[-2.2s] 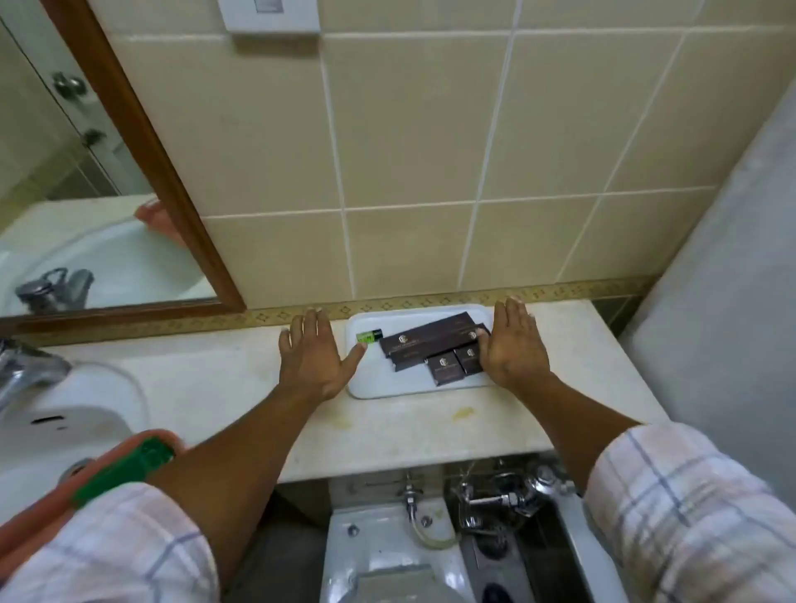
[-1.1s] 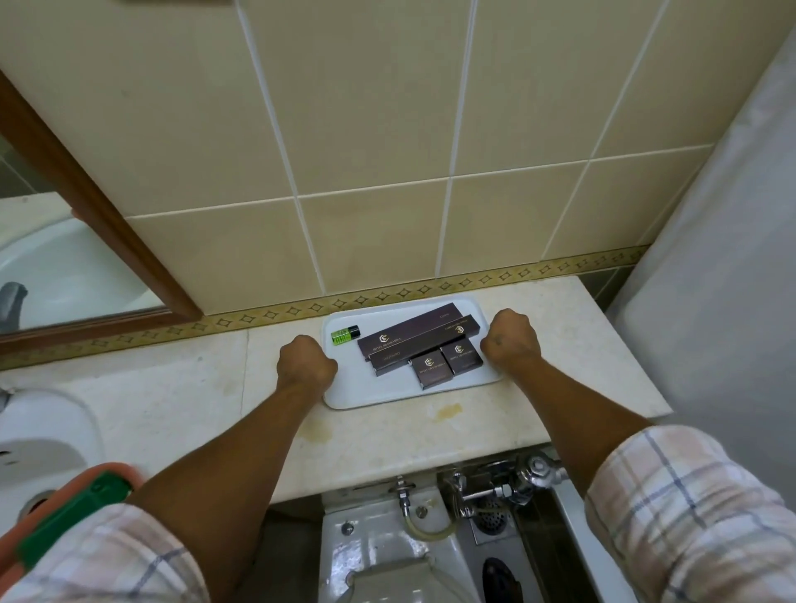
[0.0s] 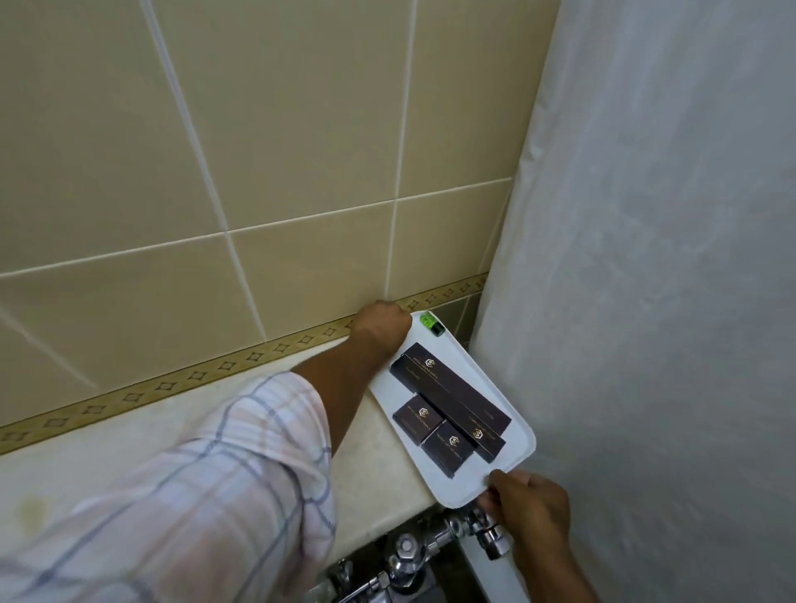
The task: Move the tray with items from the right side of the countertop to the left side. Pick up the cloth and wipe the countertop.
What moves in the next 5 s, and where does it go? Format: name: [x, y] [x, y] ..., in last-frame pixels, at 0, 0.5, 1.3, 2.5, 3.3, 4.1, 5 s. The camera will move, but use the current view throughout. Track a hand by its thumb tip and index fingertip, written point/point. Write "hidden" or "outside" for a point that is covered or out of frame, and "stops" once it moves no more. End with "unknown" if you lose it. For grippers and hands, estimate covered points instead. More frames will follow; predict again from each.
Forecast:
white tray with toiletries: [450, 408] [447, 406] [342, 441] stops
folded green cloth: outside outside outside outside [54, 539] [203, 457] [340, 465]
left hand: [387, 322]/[390, 321] [379, 329]/[383, 328] outside outside outside outside outside
right hand: [490, 483]/[491, 487] [476, 486]/[486, 490] outside outside outside [151, 449]/[162, 407] [297, 461]/[305, 414]

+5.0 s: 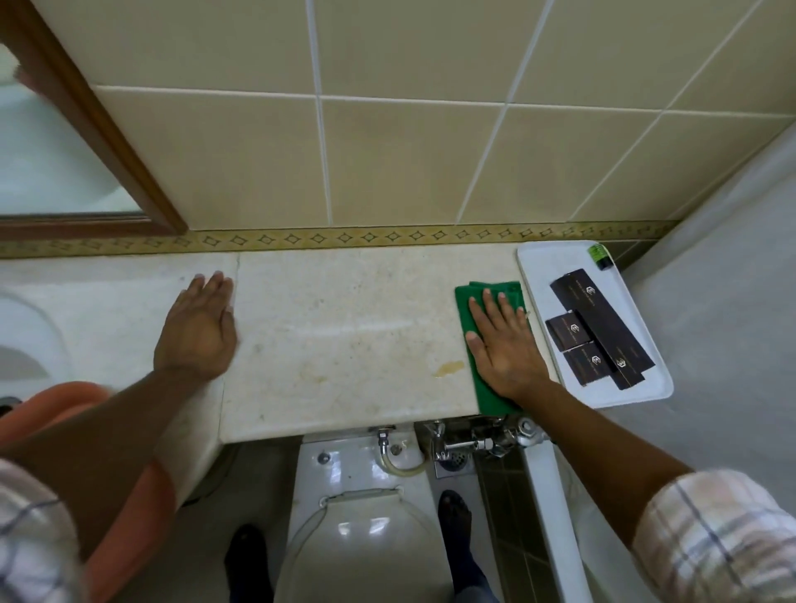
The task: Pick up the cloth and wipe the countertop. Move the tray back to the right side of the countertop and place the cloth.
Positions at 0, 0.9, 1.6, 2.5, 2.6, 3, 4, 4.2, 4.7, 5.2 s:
white tray with toiletries: [592, 323] [592, 323] [592, 323] [592, 323] [592, 323] [592, 323] [592, 323] [592, 323] [592, 323] [637, 330]
folded green cloth: [499, 347] [297, 350] [447, 296] [499, 351] [478, 346] [359, 348] [259, 326] [187, 314] [190, 303] [190, 303]
left hand: [229, 307]/[222, 282] [226, 304]/[222, 277] [226, 307]/[221, 283] [228, 307]/[222, 281] [229, 307]/[223, 280] [227, 306]/[223, 281] [247, 283]/[237, 274] [171, 264]/[166, 260] [309, 248]/[316, 246] [571, 239]/[569, 237]
right hand: [471, 330]/[476, 297] [256, 339]/[265, 300] [417, 278]/[429, 251] [466, 331]/[482, 297] [446, 327]/[464, 293] [318, 333]/[335, 294] [278, 354]/[293, 352] [207, 339]/[215, 344] [472, 322]/[479, 326] [635, 392]/[635, 402]

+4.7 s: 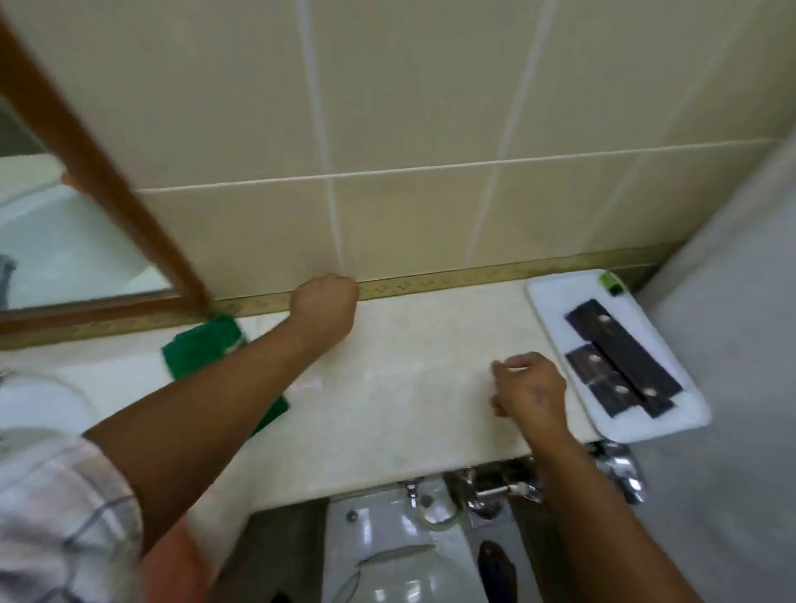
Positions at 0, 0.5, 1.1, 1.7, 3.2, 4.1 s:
white tray with toiletries: [617, 356] [634, 360] [615, 365] [422, 353] [412, 353] [412, 353]
folded green cloth: [218, 367] [218, 367] [218, 367] [218, 367] [225, 387] [98, 591]
left hand: [332, 305]/[338, 302] [584, 273]/[582, 270] [545, 292]/[541, 283] [320, 361]/[309, 350] [206, 342]/[195, 341] [39, 570]/[27, 540]
right hand: [496, 365]/[504, 368] [676, 424]/[679, 436] [709, 427]/[716, 429] [513, 329]/[517, 326] [220, 410]/[258, 387] outside/[144, 586]

